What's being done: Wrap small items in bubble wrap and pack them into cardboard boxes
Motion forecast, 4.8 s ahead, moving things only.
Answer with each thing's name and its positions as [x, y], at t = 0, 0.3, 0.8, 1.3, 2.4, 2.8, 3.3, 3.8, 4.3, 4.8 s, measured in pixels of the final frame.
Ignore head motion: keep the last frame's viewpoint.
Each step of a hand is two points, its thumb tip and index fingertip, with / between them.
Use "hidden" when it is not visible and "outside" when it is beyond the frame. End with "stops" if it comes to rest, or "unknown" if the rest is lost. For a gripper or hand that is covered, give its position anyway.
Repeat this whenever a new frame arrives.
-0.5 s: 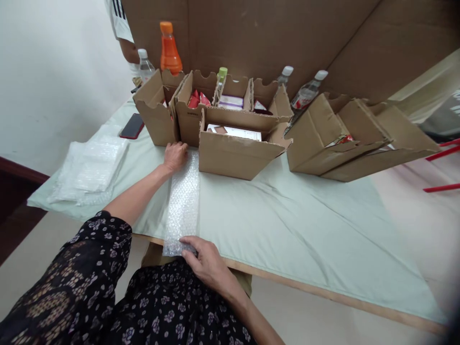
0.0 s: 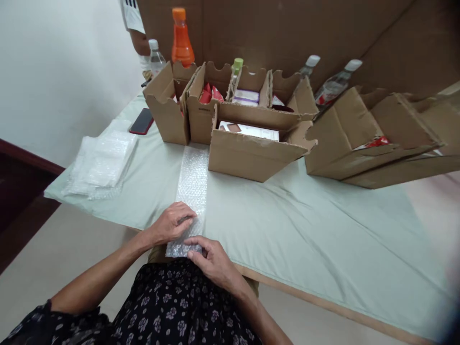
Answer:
bubble wrap sheet: [190, 199] [189, 182] [190, 181] [189, 181] [187, 180] [189, 189] [190, 187] [188, 193] [188, 195] [186, 197]
left hand: [190, 217]/[196, 217] [174, 197]/[188, 196] [179, 197]/[177, 185] [172, 202]/[180, 191] [176, 212]/[183, 198] [177, 213]/[183, 208] [179, 206]/[182, 198] [177, 207]/[179, 201] [181, 211]/[182, 200] [179, 197]/[177, 186]
right hand: [189, 252]/[181, 244] [201, 217]/[194, 208] [200, 204]/[208, 186] [189, 213]/[190, 196] [193, 213]/[185, 208] [194, 210]/[189, 207] [195, 214]/[189, 204] [194, 210]/[192, 200] stops

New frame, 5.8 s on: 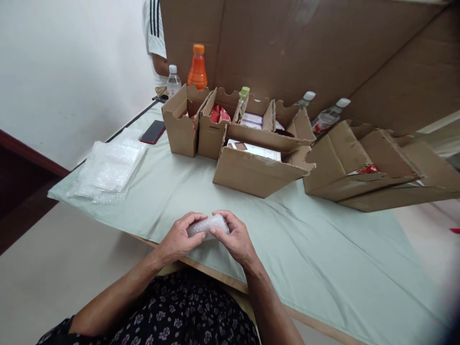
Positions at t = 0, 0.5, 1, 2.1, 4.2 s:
bubble wrap sheet: [208, 226] [222, 228] [311, 156] hidden [299, 190]
cardboard box with white carton: [256, 165] [256, 165] [256, 165] [256, 165] [258, 181]
left hand: [203, 233]/[208, 220] [210, 230]/[214, 225] [207, 214]/[211, 213] [207, 213]/[212, 213] [218, 199]/[213, 178]
right hand: [209, 227]/[212, 216] [235, 229]/[234, 227] [320, 152]/[324, 152] [286, 157]/[286, 164] [271, 211]/[275, 200]

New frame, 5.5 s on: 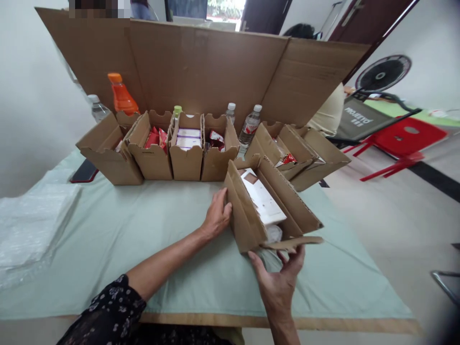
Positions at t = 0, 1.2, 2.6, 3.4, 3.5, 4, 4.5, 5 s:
cardboard box with white carton: [266, 209] [262, 171] [250, 152] stops
cardboard box with dark red pouch: [218, 149] [218, 149] [218, 149] [218, 145] [218, 146] [217, 167] [259, 221] [259, 221]
left hand: [229, 204]/[228, 188] [243, 188]/[240, 176] [225, 196]/[228, 194] [195, 237]/[201, 236] [194, 236]/[200, 234] [187, 230]/[189, 222] [191, 236]/[188, 217] [215, 223]/[210, 200]
right hand: [250, 251]/[292, 237] [254, 209]/[280, 193] [222, 158]/[223, 141] [220, 157]/[219, 150] [220, 155]/[219, 151] [224, 184]/[221, 183] [316, 267]/[324, 250] [268, 268]/[274, 249]

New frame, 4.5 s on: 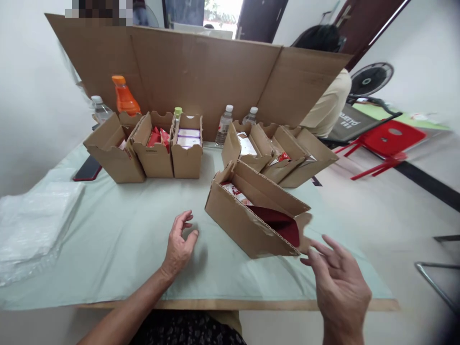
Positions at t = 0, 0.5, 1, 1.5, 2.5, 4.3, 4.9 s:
cardboard box with dark red pouch: [257, 213] [257, 212] [209, 212] [203, 209] [208, 178] [204, 182] [204, 182]
bubble wrap sheet: hidden hidden hidden hidden hidden [37, 209] [120, 275]
left hand: [194, 229]/[191, 211] [216, 217]/[211, 196] [171, 252]/[163, 232] [172, 250]/[165, 235] [178, 203]/[176, 192] [30, 207]/[34, 205] [115, 259]/[108, 265]
right hand: [308, 251]/[315, 236] [266, 255]/[271, 239] [230, 241]/[234, 228] [221, 241]/[225, 230] [224, 210]/[225, 206] [173, 289]/[151, 285] [164, 254]/[174, 213]

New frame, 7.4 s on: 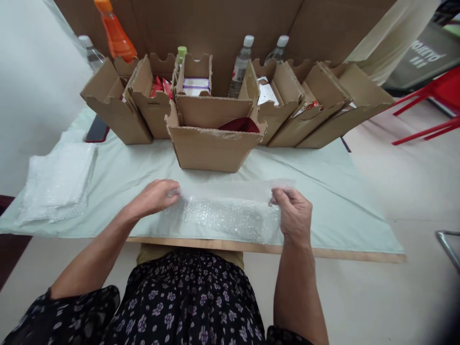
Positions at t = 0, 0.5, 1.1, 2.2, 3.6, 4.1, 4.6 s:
bubble wrap sheet: [224, 209] [208, 204] [211, 203] [210, 204] [214, 205] stops
left hand: [175, 195]/[177, 198] [162, 179]/[160, 165] [201, 206]/[200, 187] [163, 208]/[158, 191] [165, 206]/[166, 208] [166, 193]/[165, 197] [165, 195]/[159, 197]
right hand: [272, 188]/[270, 193] [259, 190]/[265, 185] [214, 201]/[217, 185] [267, 219]/[268, 209] [278, 235]/[280, 220] [264, 209]/[266, 211] [257, 201]/[262, 202]

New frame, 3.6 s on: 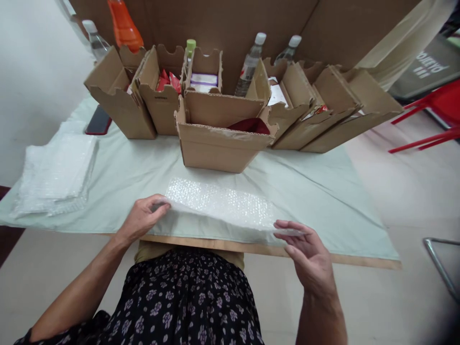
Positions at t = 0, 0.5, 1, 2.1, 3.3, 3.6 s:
bubble wrap sheet: [219, 206] [218, 204] [218, 203] [185, 194] [164, 173] [167, 173]
left hand: [169, 204]/[170, 206] [170, 192]/[169, 196] [169, 194]/[162, 195] [150, 154]/[153, 147] [156, 198]/[165, 189] [162, 195]/[159, 180]
right hand: [284, 239]/[285, 224] [269, 212]/[270, 213] [261, 203]/[265, 205] [209, 223]/[213, 201] [181, 193]/[174, 184] [179, 194]/[185, 172]

